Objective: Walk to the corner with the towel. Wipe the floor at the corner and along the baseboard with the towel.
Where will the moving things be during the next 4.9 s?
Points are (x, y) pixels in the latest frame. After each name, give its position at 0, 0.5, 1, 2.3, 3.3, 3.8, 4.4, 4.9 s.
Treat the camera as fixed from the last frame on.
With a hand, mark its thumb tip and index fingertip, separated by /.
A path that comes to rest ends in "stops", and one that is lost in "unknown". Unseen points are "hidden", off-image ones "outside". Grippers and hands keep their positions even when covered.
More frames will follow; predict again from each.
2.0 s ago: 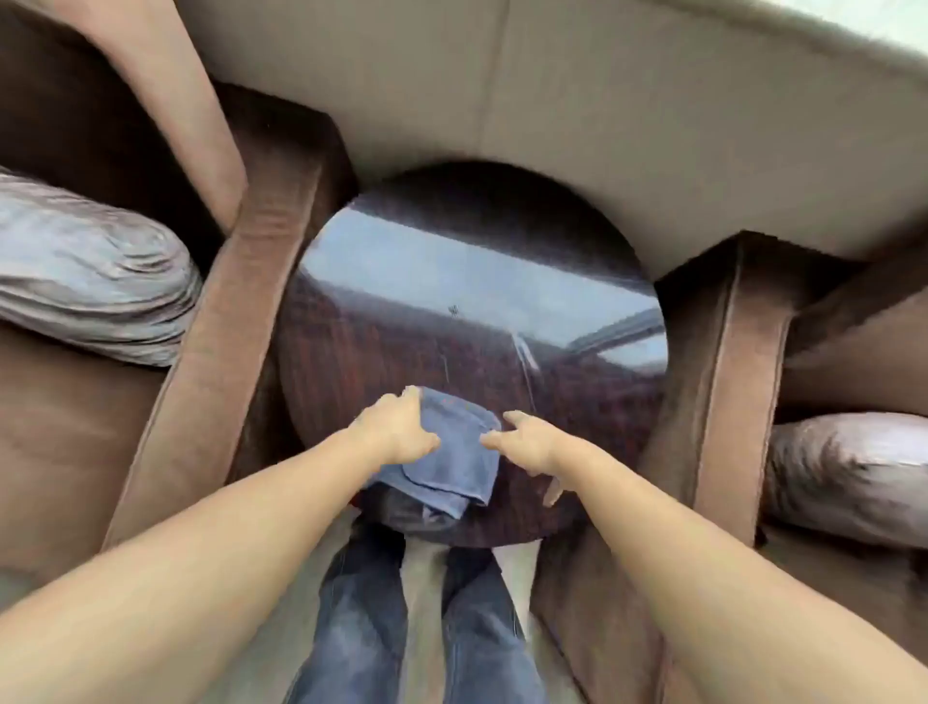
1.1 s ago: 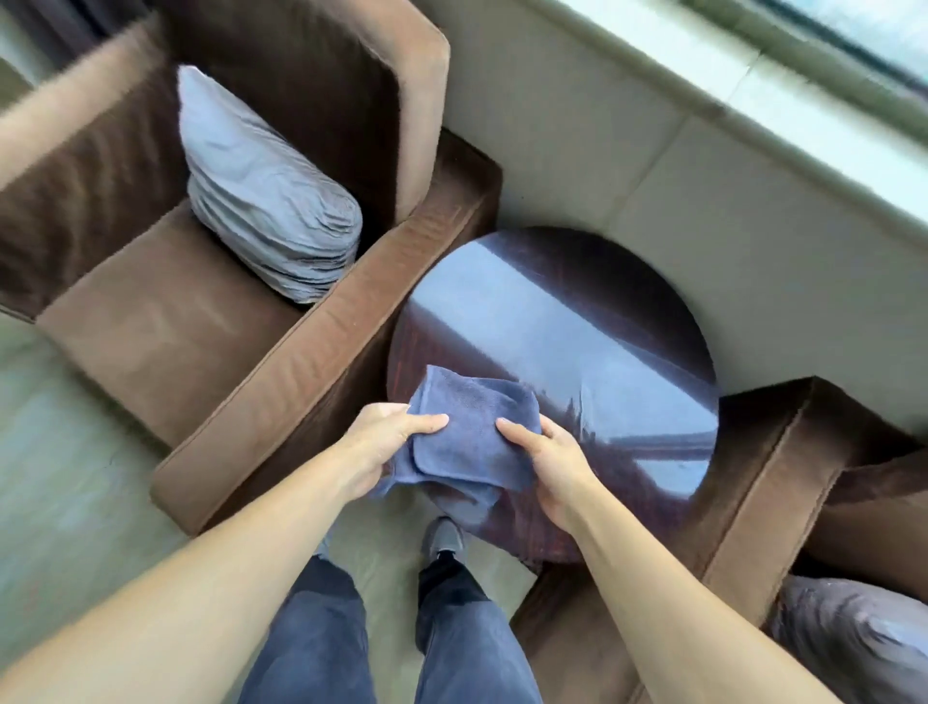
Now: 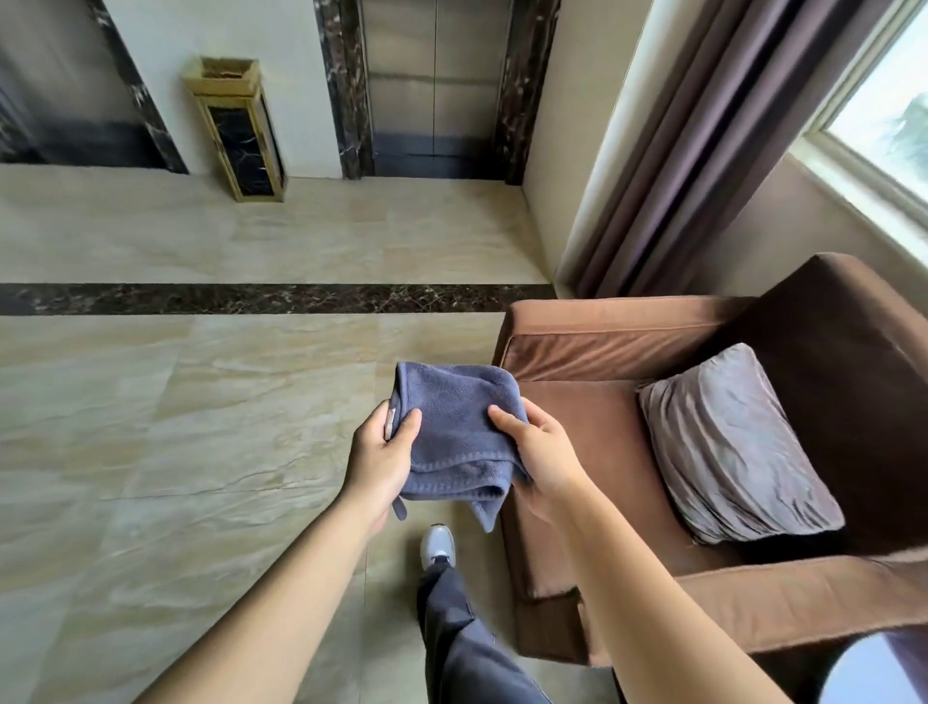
folded blue towel: (454, 434) (498, 250) (494, 165) (529, 267) (532, 259) (528, 246) (522, 220) (524, 237)
left hand: (417, 410)/(424, 413) (483, 235)/(483, 240) (484, 155)/(485, 157) (522, 270)/(524, 269) (508, 235)/(501, 228) stops
right hand: (489, 414)/(479, 409) (521, 249)/(519, 237) (512, 167)/(510, 159) (533, 266)/(538, 260) (517, 261)/(522, 255) (515, 247)/(519, 241) (512, 217)/(515, 212) (512, 235)/(516, 232)

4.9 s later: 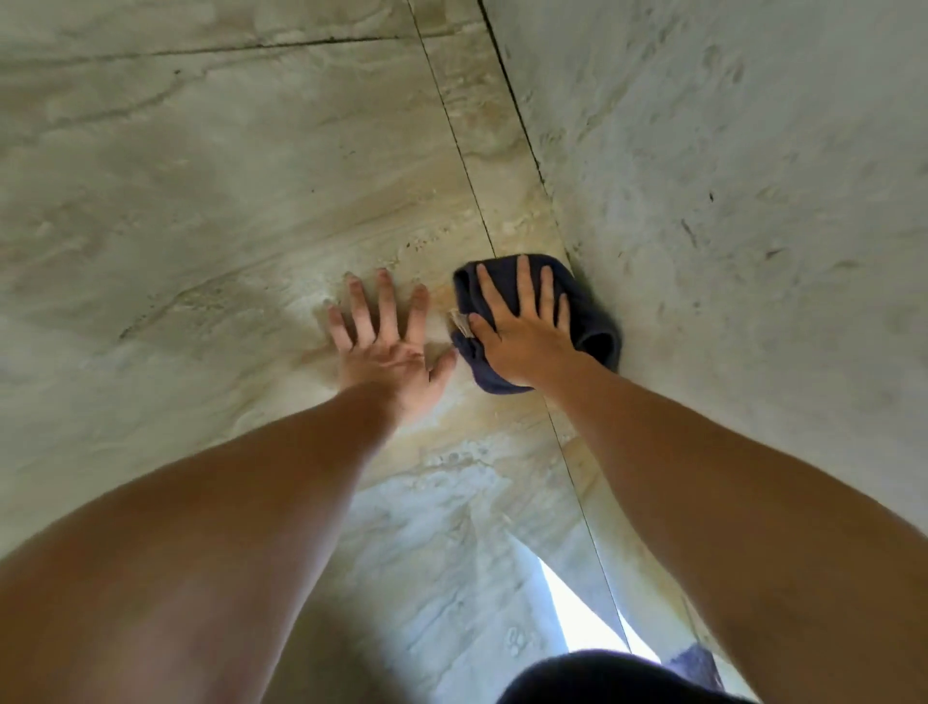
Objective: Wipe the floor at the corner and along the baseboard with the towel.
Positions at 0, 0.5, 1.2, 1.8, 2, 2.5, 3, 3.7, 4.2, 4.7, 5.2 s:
folded blue towel: (534, 319) (529, 319) outside outside (427, 26) outside outside outside outside (375, 19) outside
left hand: (455, 350)/(414, 283) (366, 215)/(320, 178) (339, 58)/outside (339, 82)/(279, 12) (341, 71)/(283, 14) (338, 55)/(283, 13) outside outside outside outside outside
right hand: (475, 316)/(485, 272) (478, 333)/(483, 284) outside outside (373, 53)/(375, 9) outside (285, 3)/outside outside outside (321, 71)/(319, 28) outside

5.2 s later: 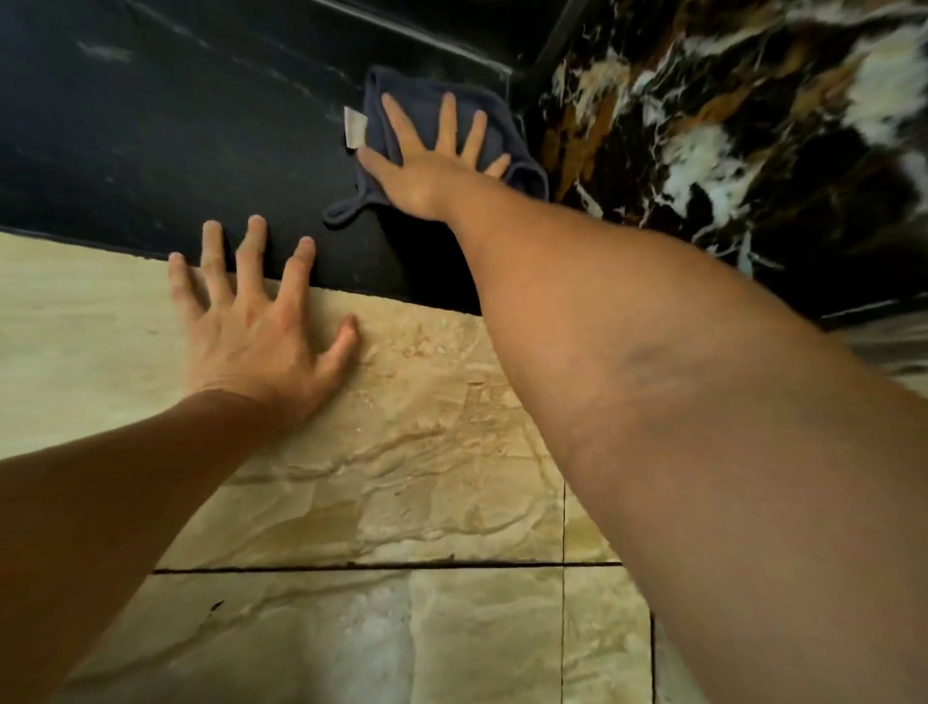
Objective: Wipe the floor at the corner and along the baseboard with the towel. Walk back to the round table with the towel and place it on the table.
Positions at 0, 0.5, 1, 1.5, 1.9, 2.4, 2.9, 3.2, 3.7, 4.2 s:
folded blue towel: (442, 145) (490, 530) (446, 670) (396, 663) hidden hidden hidden hidden hidden hidden
left hand: (355, 315)/(302, 242) (348, 321)/(296, 251) (426, 653)/(353, 572) (378, 646)/(349, 577) unknown
right hand: (360, 154)/(392, 105) (395, 560)/(422, 472) (488, 637)/(540, 559) (444, 680)/(439, 644) unknown

